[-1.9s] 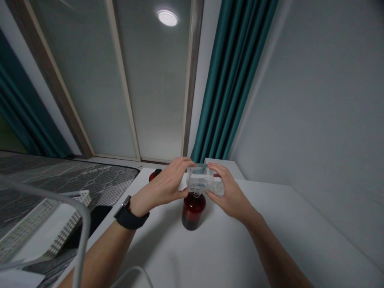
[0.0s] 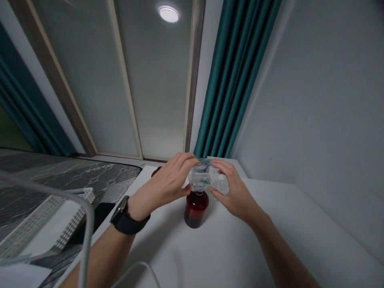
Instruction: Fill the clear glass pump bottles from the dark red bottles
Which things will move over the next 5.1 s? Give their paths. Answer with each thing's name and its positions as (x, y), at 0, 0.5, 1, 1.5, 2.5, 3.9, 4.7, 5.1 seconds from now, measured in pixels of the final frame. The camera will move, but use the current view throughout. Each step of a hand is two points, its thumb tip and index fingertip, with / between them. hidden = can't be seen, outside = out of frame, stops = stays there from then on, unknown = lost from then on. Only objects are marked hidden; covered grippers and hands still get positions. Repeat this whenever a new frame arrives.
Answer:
clear square glass bottle: (203, 175) (203, 176) (203, 175) (202, 176) (202, 177) (201, 177) (191, 174) (174, 183)
left hand: (188, 181)/(202, 165) (187, 180)/(202, 166) (186, 179)/(201, 166) (186, 180)/(200, 167) (186, 180)/(200, 169) (188, 184)/(200, 168) (186, 187)/(184, 163) (171, 192)/(164, 173)
right hand: (211, 186)/(211, 162) (211, 186)/(211, 163) (211, 186)/(212, 164) (211, 186)/(211, 165) (210, 186)/(211, 168) (209, 188)/(208, 164) (211, 184)/(210, 163) (210, 192)/(206, 177)

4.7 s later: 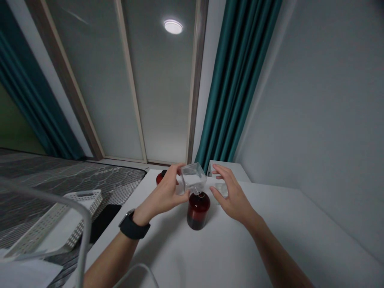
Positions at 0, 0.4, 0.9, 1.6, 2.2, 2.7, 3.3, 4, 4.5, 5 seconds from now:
clear square glass bottle: (193, 177) (177, 185) (177, 193) (183, 203) (188, 216) (194, 224) (193, 225) (193, 225) (200, 229) (204, 233)
uncapped dark red bottle: (198, 210) (198, 210) (198, 209) (202, 200) stops
left hand: (188, 190)/(187, 167) (174, 193)/(168, 176) (171, 199)/(167, 185) (178, 202)/(176, 193) (182, 216)/(188, 207) (186, 241)/(191, 208) (184, 238)/(191, 214) (184, 236)/(188, 215) (189, 240)/(195, 215) (191, 241)/(198, 218)
right hand: (212, 186)/(211, 167) (211, 195)/(208, 180) (200, 213)/(208, 192) (206, 203)/(212, 185) (196, 231)/(197, 202) (202, 240)/(202, 209) (200, 241)/(197, 214) (206, 229)/(201, 216) (230, 213)/(227, 210) (246, 209)/(249, 206)

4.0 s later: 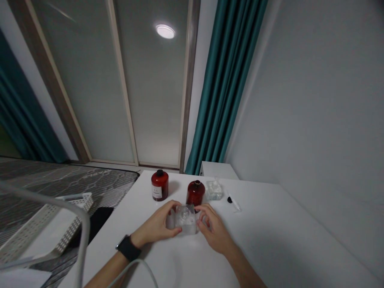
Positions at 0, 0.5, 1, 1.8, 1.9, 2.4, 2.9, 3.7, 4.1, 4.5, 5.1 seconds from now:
clear square glass bottle: (186, 219) (193, 223) (196, 226) (193, 223) (192, 222) (188, 217) (188, 222) (189, 224) stops
white pump head with tube: (236, 204) (236, 204) (237, 206) (236, 203) (231, 203) (212, 200) (214, 220) (193, 218) stops
left hand: (178, 229)/(182, 210) (183, 233)/(188, 210) (185, 234)/(191, 213) (184, 231)/(189, 210) (183, 230)/(188, 209) (182, 229)/(185, 207) (184, 234)/(188, 210) (186, 237)/(191, 213) (185, 236)/(191, 214) (184, 232)/(189, 212) (184, 232)/(188, 213)
right hand: (198, 221)/(193, 210) (219, 207)/(217, 205) (234, 204)/(237, 201) (234, 203)/(237, 202) (231, 205)/(234, 204) (214, 205)/(214, 202) (216, 220)/(212, 216) (194, 222)/(188, 210) (194, 222)/(188, 210) (195, 222)/(195, 202) (199, 222)/(200, 199)

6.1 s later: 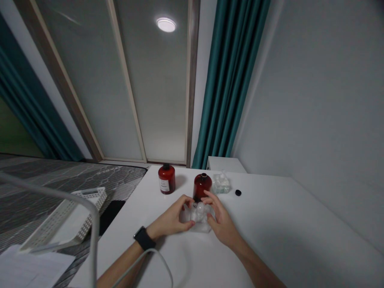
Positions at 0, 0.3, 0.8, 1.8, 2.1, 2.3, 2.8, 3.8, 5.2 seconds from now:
left hand: (193, 224)/(195, 205) (193, 224)/(195, 206) (193, 223)/(195, 206) (194, 224)/(196, 206) (194, 224)/(195, 206) (194, 224)/(195, 207) (195, 224)/(196, 206) (193, 223)/(195, 206) (188, 211)/(191, 195)
right hand: (209, 216)/(205, 193) (207, 214)/(205, 193) (205, 212)/(205, 193) (202, 213)/(201, 195) (202, 212)/(201, 195) (202, 212)/(201, 195) (201, 213)/(201, 196) (202, 213)/(201, 198) (204, 227)/(204, 197)

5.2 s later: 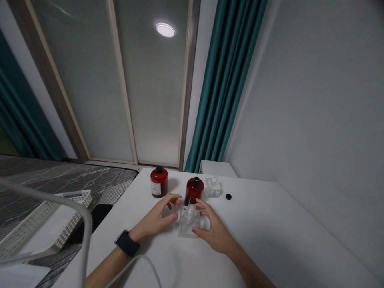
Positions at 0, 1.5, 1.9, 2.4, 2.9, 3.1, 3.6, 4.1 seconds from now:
clear square glass bottle: (190, 222) (169, 203) stops
uncapped dark red bottle: (194, 192) (194, 192) (194, 193) (194, 200) (197, 208) stops
white pump head with tube: (191, 211) (169, 192) stops
left hand: (180, 215)/(183, 199) (182, 230)/(191, 229) (176, 216)/(181, 217) (176, 213)/(180, 197) (187, 205)/(187, 186) (195, 205)/(193, 183) (199, 214)/(195, 190) (197, 210)/(194, 191)
right hand: (195, 231)/(196, 201) (206, 204)/(204, 191) (195, 195)/(203, 176) (193, 203)/(202, 179) (196, 212)/(203, 186) (200, 214)/(205, 187) (213, 210)/(210, 202) (224, 198)/(221, 193)

